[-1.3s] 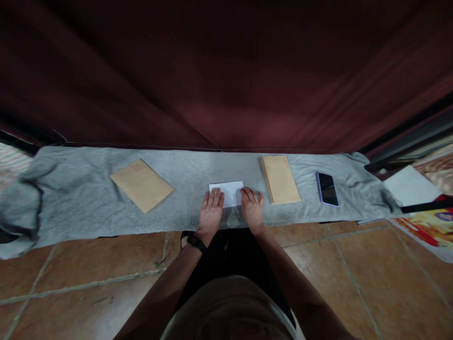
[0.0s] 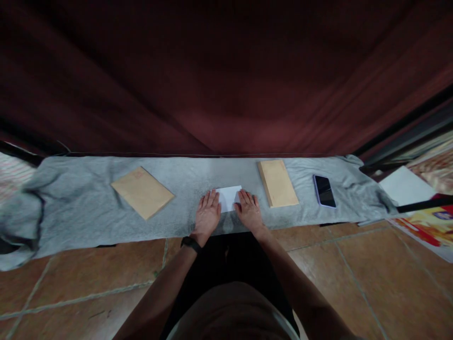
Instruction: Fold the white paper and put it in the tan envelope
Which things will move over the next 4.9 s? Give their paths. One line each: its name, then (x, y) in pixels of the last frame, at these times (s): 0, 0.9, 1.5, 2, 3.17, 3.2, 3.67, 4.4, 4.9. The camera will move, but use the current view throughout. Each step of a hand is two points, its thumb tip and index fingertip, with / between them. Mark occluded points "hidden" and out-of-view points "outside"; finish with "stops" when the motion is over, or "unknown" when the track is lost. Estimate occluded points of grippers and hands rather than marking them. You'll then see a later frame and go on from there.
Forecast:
folded white paper: (227, 198) (230, 199) (246, 211) (236, 215) (233, 208) (234, 208) (235, 207) (229, 205) (226, 206)
tan envelope: (143, 193) (150, 195) (189, 202) (191, 201) (193, 199) (193, 199) (191, 200) stops
left hand: (219, 205)/(219, 195) (174, 210)/(176, 208) (192, 227)/(205, 195) (198, 221)/(213, 193) (204, 220)/(214, 187) (204, 220)/(214, 187) (205, 219)/(212, 187) (207, 219)/(216, 188) (207, 221)/(216, 189)
right hand: (236, 204)/(238, 193) (240, 202)/(239, 200) (256, 216)/(255, 213) (248, 219)/(245, 216) (245, 213)/(242, 209) (245, 214)/(242, 210) (243, 213)/(242, 215) (237, 207)/(235, 212) (231, 208)/(231, 213)

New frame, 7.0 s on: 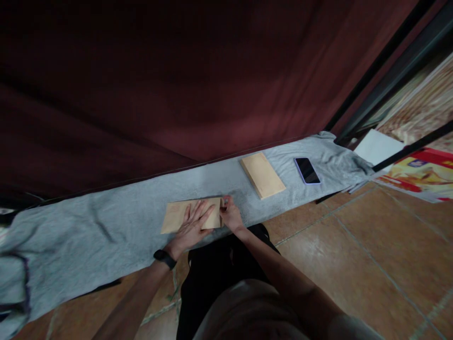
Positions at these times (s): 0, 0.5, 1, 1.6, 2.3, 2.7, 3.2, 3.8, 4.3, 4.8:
tan envelope: (192, 214) (215, 192) (214, 190) (214, 192) (214, 193) (214, 182) (226, 189) (225, 192) (228, 194) (225, 192)
left hand: (209, 227)/(214, 208) (205, 216)/(223, 202) (221, 217)/(225, 210) (227, 228)/(226, 211) (218, 221)/(213, 209) (230, 205)/(220, 190) (233, 207)/(235, 198) (235, 192)/(233, 182) (225, 181)/(223, 172) (236, 203)/(239, 192)
right hand: (222, 209)/(221, 200) (228, 208)/(230, 210) (229, 211)/(226, 212) (230, 223)/(223, 211) (233, 216)/(232, 201) (226, 208)/(223, 205) (233, 208)/(233, 223) (235, 213)/(239, 198) (235, 214)/(240, 198) (241, 212)/(241, 199)

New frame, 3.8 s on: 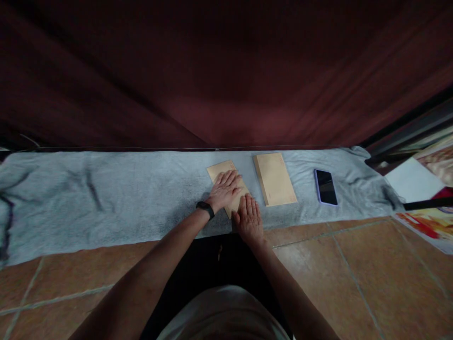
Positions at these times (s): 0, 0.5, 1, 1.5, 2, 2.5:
left hand: (240, 189)/(241, 177) (232, 174)/(231, 163) (238, 202)/(244, 190) (236, 231)/(241, 214) (229, 237)/(232, 218) (231, 238)/(233, 219)
right hand: (234, 213)/(243, 198) (234, 213)/(243, 197) (241, 213)/(245, 198) (246, 214)/(250, 201) (250, 206)/(250, 200) (251, 200)/(254, 199)

